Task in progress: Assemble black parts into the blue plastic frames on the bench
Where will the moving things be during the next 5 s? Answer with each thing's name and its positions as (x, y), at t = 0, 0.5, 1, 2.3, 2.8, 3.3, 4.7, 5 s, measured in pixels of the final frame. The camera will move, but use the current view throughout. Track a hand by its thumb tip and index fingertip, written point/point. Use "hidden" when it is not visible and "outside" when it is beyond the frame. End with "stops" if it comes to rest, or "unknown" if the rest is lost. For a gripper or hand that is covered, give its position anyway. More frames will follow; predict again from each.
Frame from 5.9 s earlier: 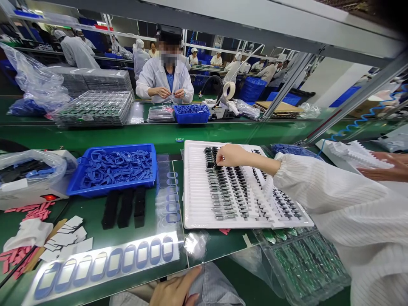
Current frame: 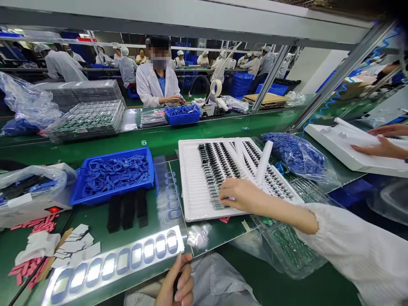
stack of black parts: (178, 280) (183, 257) (187, 253) (196, 257) (196, 255) (197, 257) (197, 254) (197, 252)
left hand: (179, 256)/(191, 258) (177, 229)/(191, 234) (180, 224)/(195, 228) (185, 228)/(200, 238) (187, 227)/(201, 238) (187, 228)/(201, 238) (186, 228)/(202, 238) (184, 229)/(202, 232)
right hand: (222, 200)/(223, 202) (220, 204)/(218, 200) (212, 224)/(212, 221) (218, 198)/(218, 194) (217, 192)/(217, 193) (216, 200)/(214, 195) (197, 271)/(188, 237) (197, 265)/(189, 244)

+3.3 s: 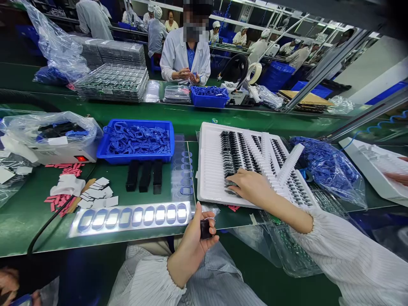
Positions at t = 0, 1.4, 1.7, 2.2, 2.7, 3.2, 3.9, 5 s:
stack of black parts: (206, 229) (208, 227) (209, 225) (209, 222) (205, 222) (204, 222) (204, 218) (185, 220)
left hand: (200, 202)/(212, 215) (202, 202)/(214, 215) (200, 202)/(215, 210) (203, 206)/(213, 209) (200, 204)/(209, 209) (200, 205)/(209, 208) (198, 201)/(209, 204) (173, 207)/(187, 205)
right hand: (231, 185)/(229, 181) (206, 240)/(202, 210) (206, 235)/(203, 216) (212, 228)/(208, 198) (233, 189)/(232, 192) (233, 173)/(231, 171) (225, 201)/(222, 197) (182, 239)/(174, 219)

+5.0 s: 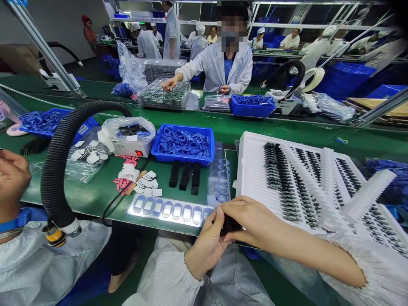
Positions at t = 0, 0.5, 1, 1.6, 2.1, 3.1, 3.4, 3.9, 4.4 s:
stack of black parts: (229, 224) (208, 215) (204, 215) (202, 221) (189, 207) (161, 177) (162, 174) (163, 170) (165, 167)
left hand: (220, 207)/(230, 209) (190, 194)/(212, 197) (180, 191)/(209, 196) (207, 217)/(213, 206) (185, 203)/(196, 197) (163, 187)/(156, 176) (160, 187)/(156, 182) (156, 183)/(155, 175) (159, 177)/(156, 169)
right hand: (225, 242)/(217, 220) (206, 227)/(192, 198) (203, 221)/(185, 197) (198, 231)/(182, 206) (185, 221)/(176, 198) (161, 179)/(163, 172) (161, 178)/(164, 170) (161, 177)/(160, 164) (199, 149)/(199, 134)

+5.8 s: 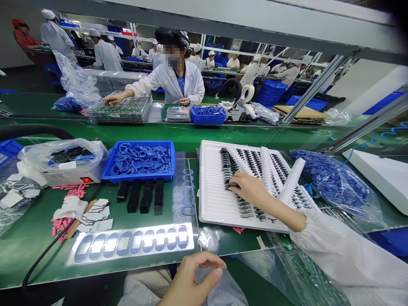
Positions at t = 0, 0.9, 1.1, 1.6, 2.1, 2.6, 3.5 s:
stack of black parts: (232, 185) (205, 227) (204, 224) (204, 235) (195, 227) (199, 237) (200, 238)
left hand: (224, 269)/(225, 267) (201, 203)/(214, 217) (197, 199)/(216, 210) (194, 205)/(214, 221) (186, 202)/(202, 211) (189, 210)/(208, 223) (193, 214)/(206, 223)
right hand: (233, 185)/(232, 185) (232, 179)/(233, 180) (224, 216)/(223, 212) (231, 176)/(231, 176) (212, 215)/(212, 211) (223, 173)/(224, 171) (199, 237)/(200, 234)

